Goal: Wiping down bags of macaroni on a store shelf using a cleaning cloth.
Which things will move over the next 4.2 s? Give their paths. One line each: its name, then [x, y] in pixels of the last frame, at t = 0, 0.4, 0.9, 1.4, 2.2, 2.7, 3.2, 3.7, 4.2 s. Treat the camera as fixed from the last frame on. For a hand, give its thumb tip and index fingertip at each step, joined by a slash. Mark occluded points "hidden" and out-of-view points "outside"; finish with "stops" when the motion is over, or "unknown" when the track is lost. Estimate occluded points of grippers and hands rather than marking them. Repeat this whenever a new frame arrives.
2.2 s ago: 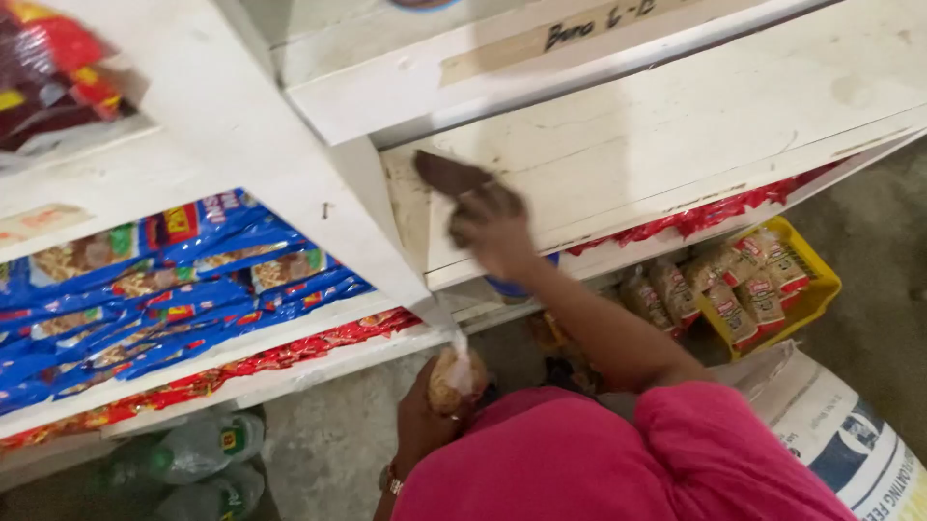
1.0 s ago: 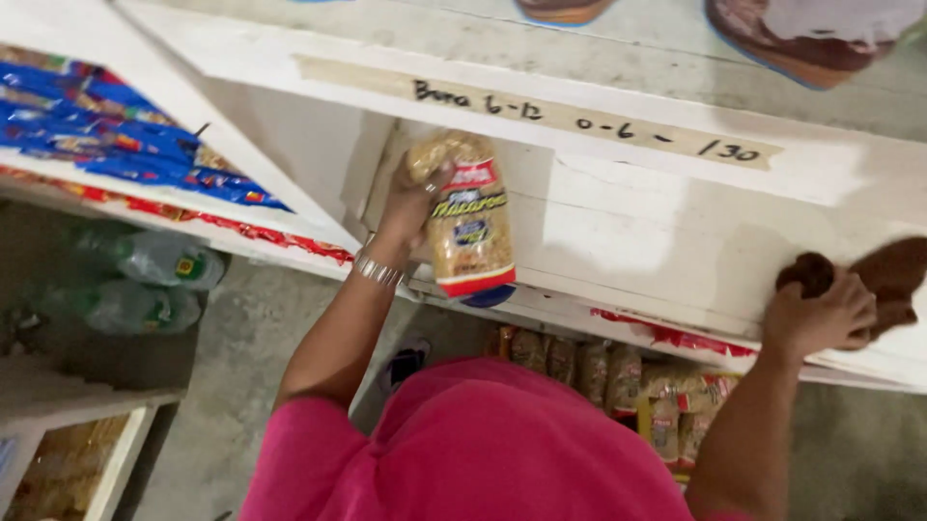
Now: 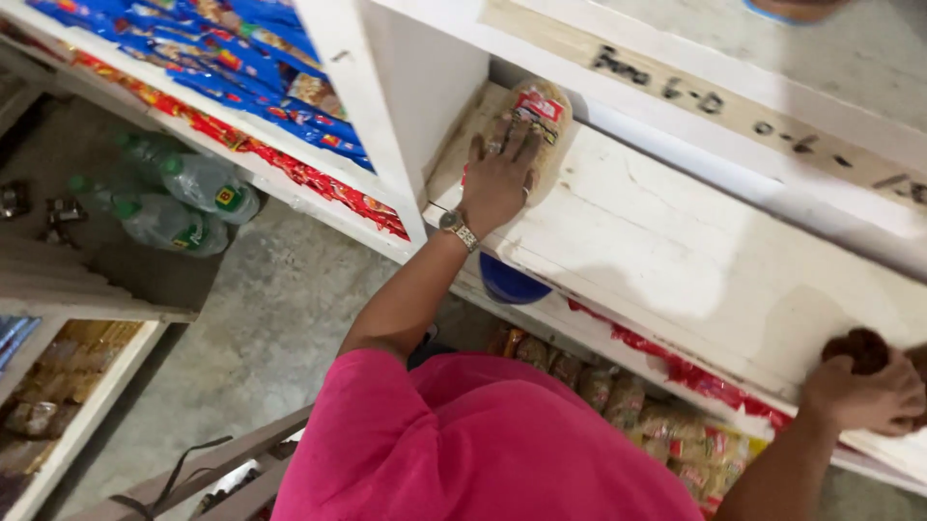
brown cleaning cloth: [869, 359] [864, 349] [857, 359] outside outside outside outside outside outside
Fiesta macaroni bag: [524, 140] [491, 128] [499, 115] [533, 120] hidden hidden hidden hidden hidden
Fiesta macaroni bag: hidden hidden hidden hidden [582, 408] [582, 408] [590, 386] [590, 378] [585, 370]
Fiesta macaroni bag: hidden hidden hidden hidden [567, 410] [567, 410] [588, 401] [592, 402] [587, 393]
left hand: [530, 176]/[535, 133] [501, 157]/[503, 116] [528, 152]/[522, 96] [598, 190]/[607, 174] [611, 449]/[609, 433] [665, 433]/[663, 420] [676, 433]/[675, 416] [672, 407]/[671, 388] [649, 388]/[653, 377]
right hand: [845, 376]/[880, 355] [837, 366]/[865, 351] [842, 375]/[881, 354] outside outside unknown

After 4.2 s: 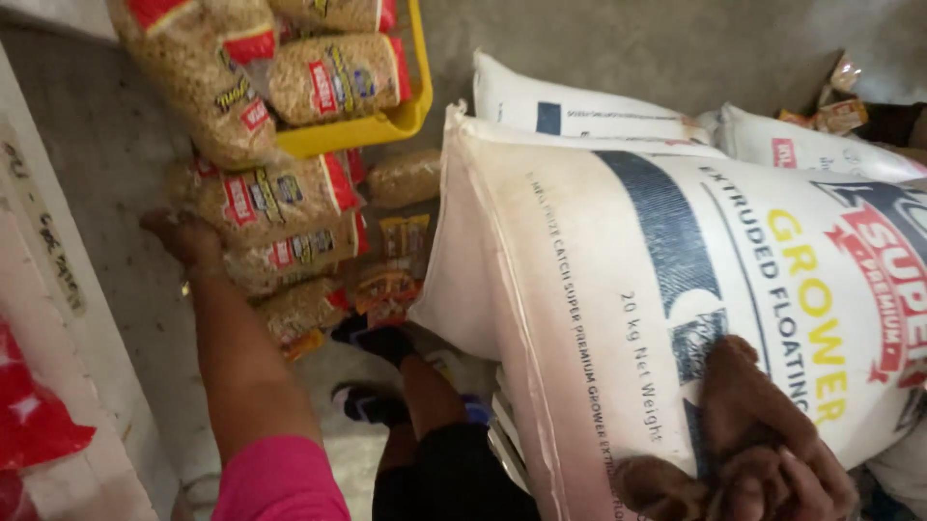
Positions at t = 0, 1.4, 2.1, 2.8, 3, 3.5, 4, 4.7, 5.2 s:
brown cleaning cloth: [739, 427] hidden outside outside outside hidden hidden hidden hidden
Fiesta macaroni bag: [272, 195] [676, 308] [597, 287] [537, 439] [483, 410] outside outside outside outside
Fiesta macaroni bag: [290, 252] outside outside outside outside hidden hidden hidden hidden
left hand: [174, 206]/[142, 202] outside outside unknown

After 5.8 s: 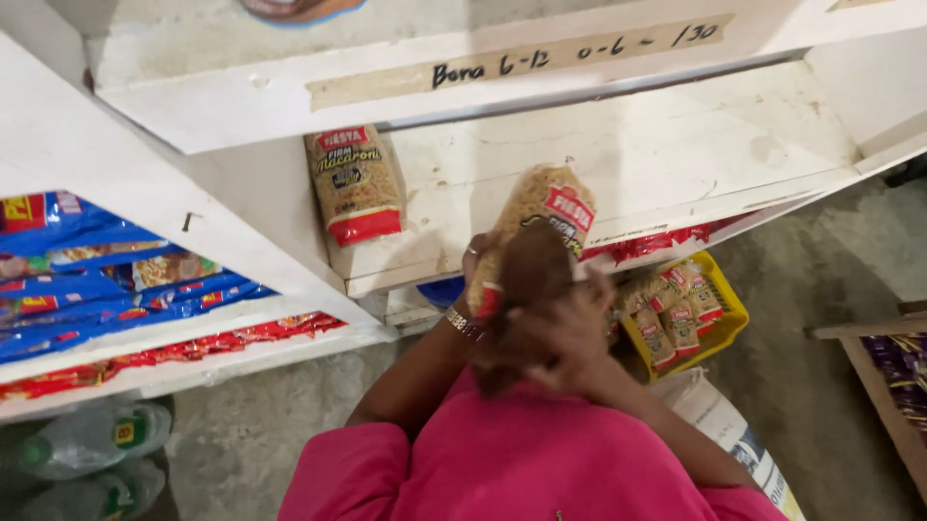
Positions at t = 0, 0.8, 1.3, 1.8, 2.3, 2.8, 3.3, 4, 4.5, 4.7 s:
brown cleaning cloth: [524, 297] [495, 306] [502, 295] [597, 217] [612, 223] [549, 291] [573, 210] [664, 286] [550, 272] [590, 187]
Fiesta macaroni bag: [536, 239] [533, 239] [521, 240] [521, 266] [524, 254] [487, 236] [531, 279] [624, 240] [574, 237] [534, 259]
left hand: [497, 236]/[554, 229] [480, 248]/[532, 232] [461, 229]/[526, 224] [475, 244]/[524, 241] [553, 295]/[511, 210] [459, 210]/[442, 186] [496, 210]/[510, 200] [637, 195]/[611, 153] [529, 213]/[584, 228] [507, 218]/[552, 225]
right hand: [531, 336]/[537, 311] [511, 337]/[515, 308] [520, 329]/[520, 303] [589, 222]/[587, 189] [637, 221]/[603, 192] [563, 326]/[559, 287] [579, 244]/[581, 198] [634, 263]/[639, 241] [558, 301]/[562, 268] [591, 211]/[600, 192]

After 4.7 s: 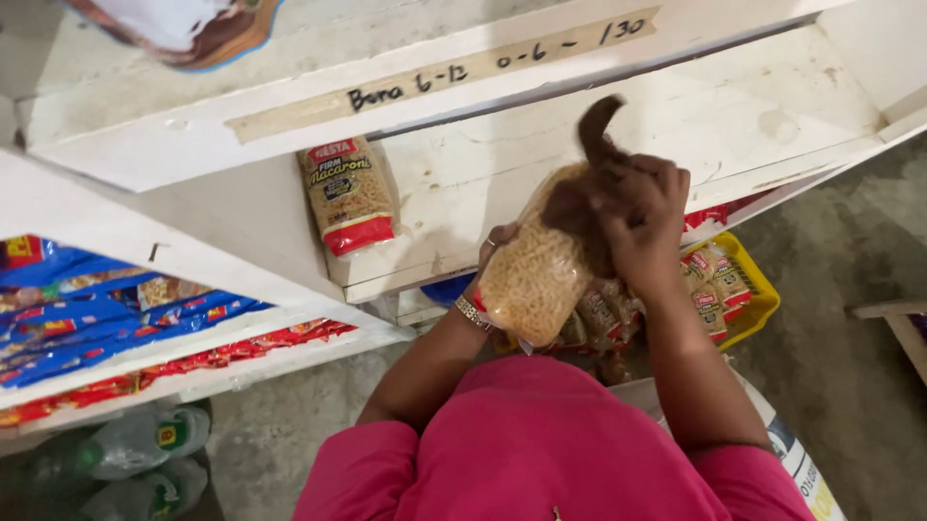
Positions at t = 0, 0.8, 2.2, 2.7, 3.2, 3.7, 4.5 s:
brown cleaning cloth: [591, 188] [559, 228] [513, 240] [524, 318] [593, 300] [590, 266] [572, 269]
Fiesta macaroni bag: [539, 260] [509, 267] [507, 291] [500, 230] [520, 246] [509, 207] [492, 207]
left hand: [511, 219]/[557, 225] [486, 241]/[530, 233] [500, 239]/[520, 216] [465, 202]/[519, 202] [474, 209]/[542, 198] [519, 208]/[514, 191] [506, 228]/[496, 201]
right hand: [593, 213]/[601, 193] [558, 259]/[562, 247] [528, 267]/[530, 252] [547, 352]/[547, 320] [606, 226]/[605, 212] [570, 274]/[597, 238] [559, 283]/[562, 257]

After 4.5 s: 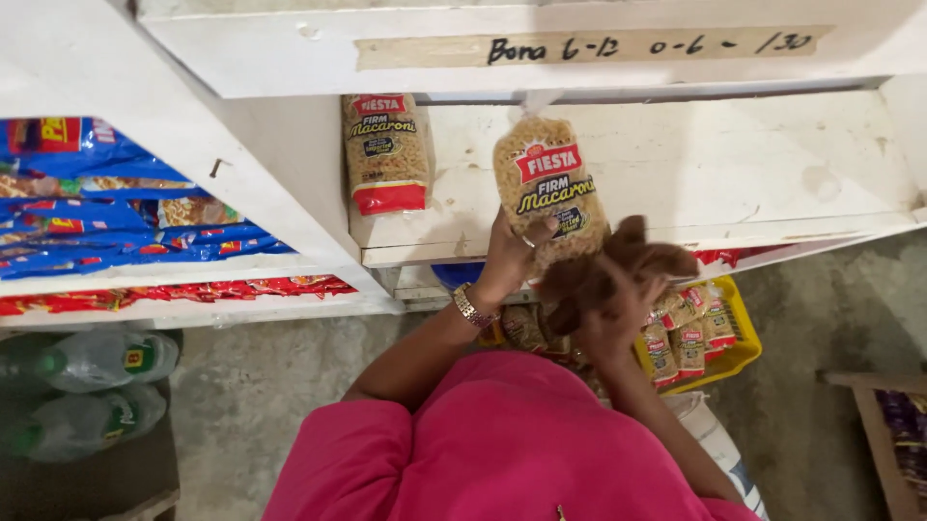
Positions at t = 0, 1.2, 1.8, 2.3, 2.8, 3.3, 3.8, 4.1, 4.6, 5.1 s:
brown cleaning cloth: [608, 275] [489, 192] [448, 185] [437, 232] [466, 251] [447, 266] [534, 298] [585, 380] outside outside
Fiesta macaroni bag: [547, 195] [436, 140] [377, 132] [376, 152] [354, 160] [371, 152] [357, 167] stops
Fiesta macaroni bag: hidden hidden hidden hidden hidden hidden hidden outside outside [770, 513]
left hand: [552, 219]/[546, 190] [428, 195]/[356, 133] [370, 201]/[344, 191] [370, 236]/[353, 223] [408, 227]/[358, 178] [432, 154]/[369, 108] [476, 147]/[450, 117] [611, 267]/[600, 268] [625, 382]/[641, 377] [598, 362]/[611, 343]
right hand: [591, 286]/[601, 260] [464, 163]/[446, 152] [422, 150]/[402, 139] [418, 199]/[399, 178] [425, 207]/[413, 186] [432, 225]/[415, 222] [541, 256]/[523, 254] [616, 340]/[596, 341] outside outside

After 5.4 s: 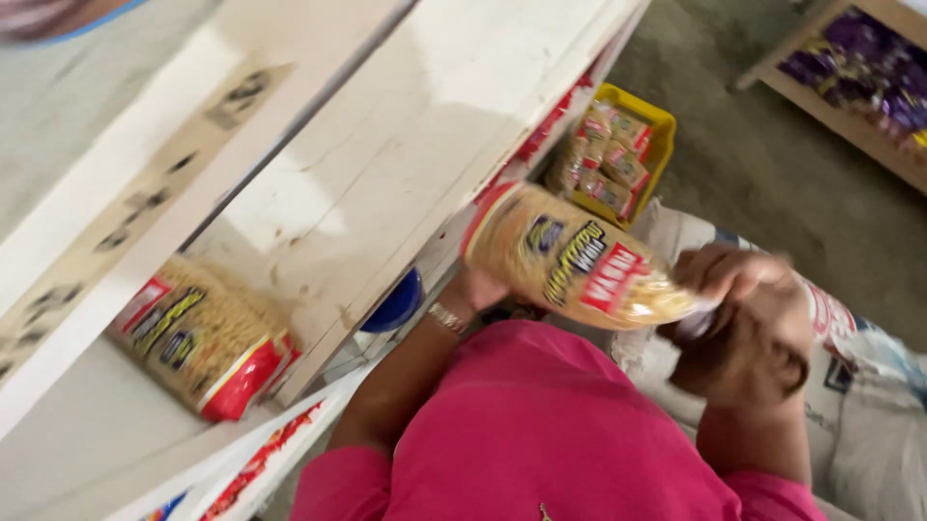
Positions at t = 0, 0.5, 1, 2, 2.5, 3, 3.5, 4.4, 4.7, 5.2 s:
brown cleaning cloth: [739, 350] [569, 246] [391, 210] [358, 356] [470, 468] [554, 415] [501, 402] [325, 352] [347, 300] [373, 353]
Fiesta macaroni bag: [572, 263] [136, 514] [255, 430] outside outside [204, 442] [216, 423] [157, 458] [173, 482] [156, 456]
left hand: [492, 232]/[523, 236] [384, 235]/[471, 223] [353, 253]/[408, 225] [261, 309]/[326, 260] [274, 327]/[355, 260] [273, 330]/[364, 254] [253, 327]/[330, 240] [265, 307]/[326, 246] [255, 302]/[305, 242] [251, 308]/[296, 240]
right hand: [719, 283]/[697, 300] [613, 220]/[593, 196] [400, 196]/[398, 181] [380, 383]/[350, 380] [394, 421]/[352, 462] [559, 414]/[576, 462] [474, 361]/[455, 353] [336, 344]/[295, 357] [355, 279]/[327, 276] [379, 373]/[366, 368]

